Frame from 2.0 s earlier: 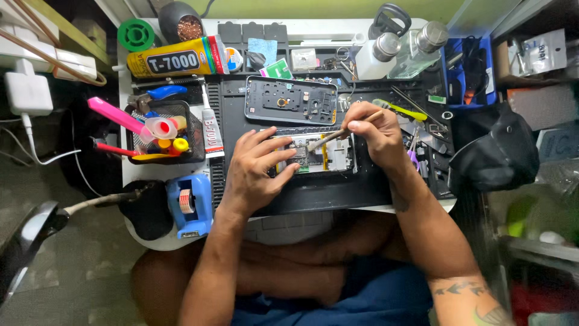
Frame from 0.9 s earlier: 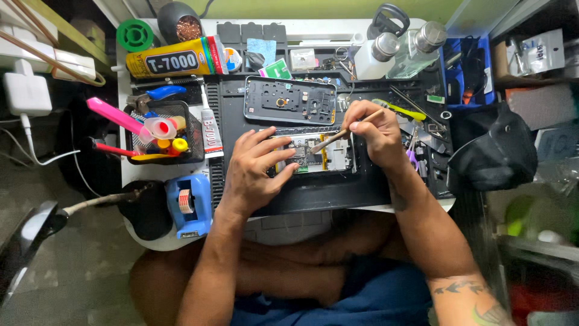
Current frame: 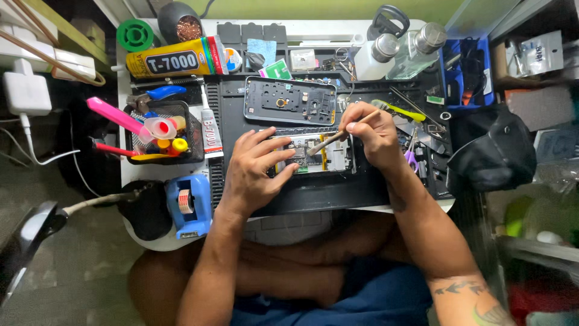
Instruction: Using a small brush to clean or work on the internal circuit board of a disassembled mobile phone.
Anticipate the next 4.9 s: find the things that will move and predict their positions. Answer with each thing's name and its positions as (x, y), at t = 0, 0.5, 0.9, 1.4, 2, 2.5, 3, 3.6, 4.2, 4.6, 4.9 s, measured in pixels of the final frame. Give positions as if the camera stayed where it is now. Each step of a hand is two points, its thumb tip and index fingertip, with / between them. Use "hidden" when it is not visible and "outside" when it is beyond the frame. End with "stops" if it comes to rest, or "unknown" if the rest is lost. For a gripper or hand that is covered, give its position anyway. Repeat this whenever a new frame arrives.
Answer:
small wooden-handled brush: (344, 132) (343, 133) (348, 130) (341, 135) (341, 135) (345, 132) (355, 128) (348, 135) (346, 139) (353, 137) (352, 140)
right hand: (347, 126)/(345, 129) (349, 124)/(345, 129) (350, 122)/(347, 128) (344, 128)/(341, 133) (343, 128)/(340, 134) (346, 125)/(343, 132) (364, 118)/(356, 123) (339, 137)/(346, 128) (338, 146)/(338, 143) (342, 143)/(344, 140) (338, 145)/(342, 145)

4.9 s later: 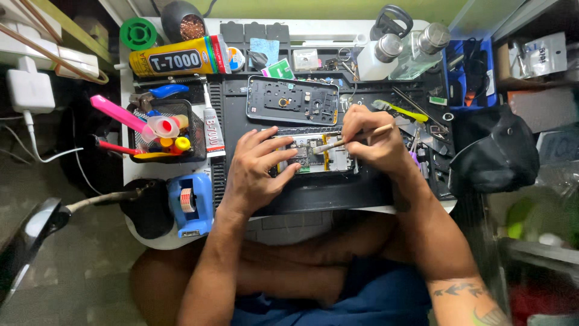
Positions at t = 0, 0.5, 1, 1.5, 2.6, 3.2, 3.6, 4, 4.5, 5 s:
small wooden-handled brush: (354, 139) (353, 140) (360, 135) (357, 133) (357, 133) (361, 131) stops
right hand: (340, 145)/(344, 145) (341, 145)/(346, 145) (347, 140)/(352, 142) (347, 137)/(350, 136) stops

